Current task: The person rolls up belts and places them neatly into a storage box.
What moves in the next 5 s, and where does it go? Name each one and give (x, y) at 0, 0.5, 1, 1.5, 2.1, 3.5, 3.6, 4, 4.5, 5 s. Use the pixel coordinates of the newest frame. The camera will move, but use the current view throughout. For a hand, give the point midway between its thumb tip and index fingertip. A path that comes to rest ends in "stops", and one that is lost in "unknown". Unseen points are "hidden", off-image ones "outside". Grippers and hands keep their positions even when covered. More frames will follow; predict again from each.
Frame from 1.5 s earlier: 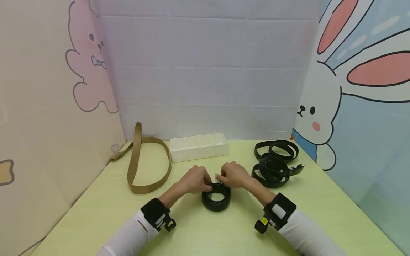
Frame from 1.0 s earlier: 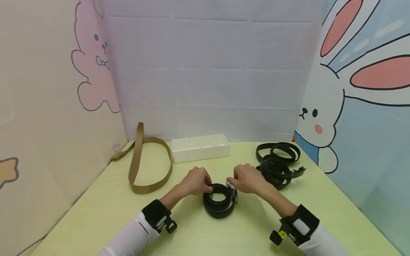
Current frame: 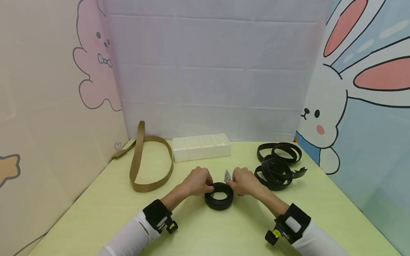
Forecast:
black belt with shiny silver buckle: (219, 197) (220, 195) (220, 195) (220, 195) (222, 188) (219, 169) (218, 167) (216, 162) (198, 149) (184, 134)
left hand: (211, 189) (211, 189) (211, 188) (209, 189) (213, 172) (217, 169) (216, 167) (214, 165) (196, 147) (183, 137)
right hand: (232, 187) (228, 186) (226, 187) (221, 186) (223, 178) (224, 157) (224, 157) (217, 161) (200, 149) (185, 139)

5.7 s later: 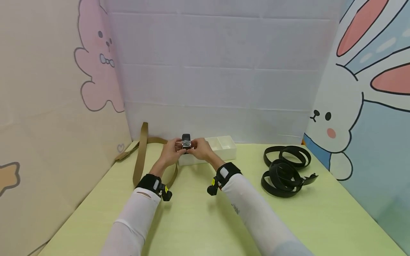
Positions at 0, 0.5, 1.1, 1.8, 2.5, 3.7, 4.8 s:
black belt with dark buckle: (283, 179) (283, 179) (283, 179) (281, 180) (268, 186) (222, 187) (225, 195)
black belt with rectangular metal buckle: (290, 155) (290, 155) (290, 155) (290, 155) (291, 157) (282, 161) (282, 161)
left hand: (183, 144) (183, 146) (188, 143) (263, 182) (253, 196) (210, 182) (201, 183)
right hand: (187, 148) (186, 148) (200, 152) (281, 170) (273, 193) (230, 198) (253, 191)

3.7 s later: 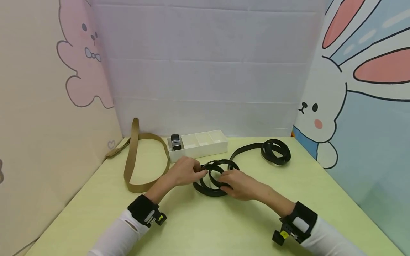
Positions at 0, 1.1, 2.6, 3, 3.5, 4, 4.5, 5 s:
black belt with dark buckle: (213, 179) (215, 186) (215, 189) (216, 190) (214, 190) (215, 190) (215, 188) (205, 185)
left hand: (201, 175) (193, 176) (201, 174) (205, 178) (201, 180) (212, 177) (214, 180) (204, 182)
right hand: (221, 189) (243, 181) (248, 185) (239, 166) (233, 175) (227, 174) (221, 203) (218, 195)

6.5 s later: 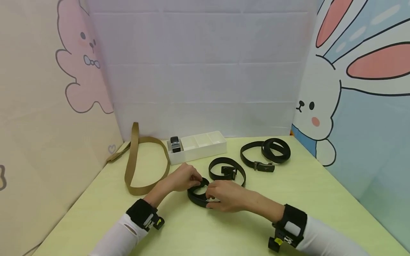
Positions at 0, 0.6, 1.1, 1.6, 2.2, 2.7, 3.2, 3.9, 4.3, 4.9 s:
black belt with dark buckle: (208, 186) (210, 183) (212, 183) (212, 185) (213, 190) (213, 191) (213, 193) (217, 187) (217, 181) (218, 184)
left hand: (200, 183) (200, 184) (201, 182) (201, 183) (213, 185) (214, 185) (214, 185) (203, 190) (209, 207) (216, 205)
right hand: (209, 203) (227, 195) (232, 194) (237, 183) (228, 179) (217, 176) (215, 185) (224, 180) (228, 170) (220, 168)

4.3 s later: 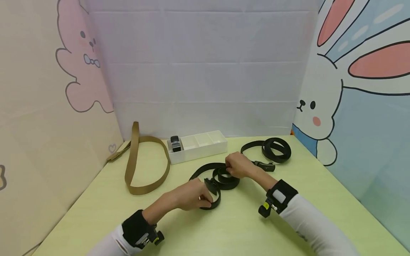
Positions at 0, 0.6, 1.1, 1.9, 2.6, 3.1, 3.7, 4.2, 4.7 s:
black belt with dark buckle: (218, 181) (219, 184) (214, 189) (208, 190) (209, 183) stops
left hand: (209, 207) (216, 205) (213, 173) (208, 174) (204, 177) stops
right hand: (228, 170) (220, 168) (216, 174) (207, 193) (221, 191) (219, 192) (223, 193) (244, 184) (220, 199)

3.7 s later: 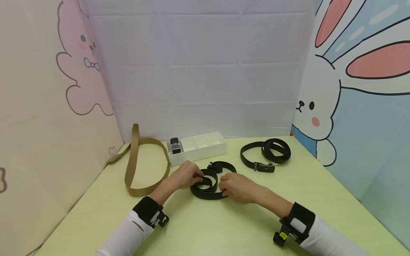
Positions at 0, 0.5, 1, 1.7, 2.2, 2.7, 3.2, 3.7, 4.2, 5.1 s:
black belt with dark buckle: (209, 183) (211, 183) (210, 185) (208, 185) (211, 182) (212, 182) (212, 184) (218, 191) (221, 195) (221, 193)
left hand: (203, 180) (202, 179) (202, 179) (203, 181) (202, 179) (200, 179) (201, 181) (214, 185) (215, 185) (204, 177)
right hand: (223, 194) (244, 185) (219, 200) (216, 199) (230, 194) (229, 192) (239, 184) (224, 177) (216, 184) (217, 185)

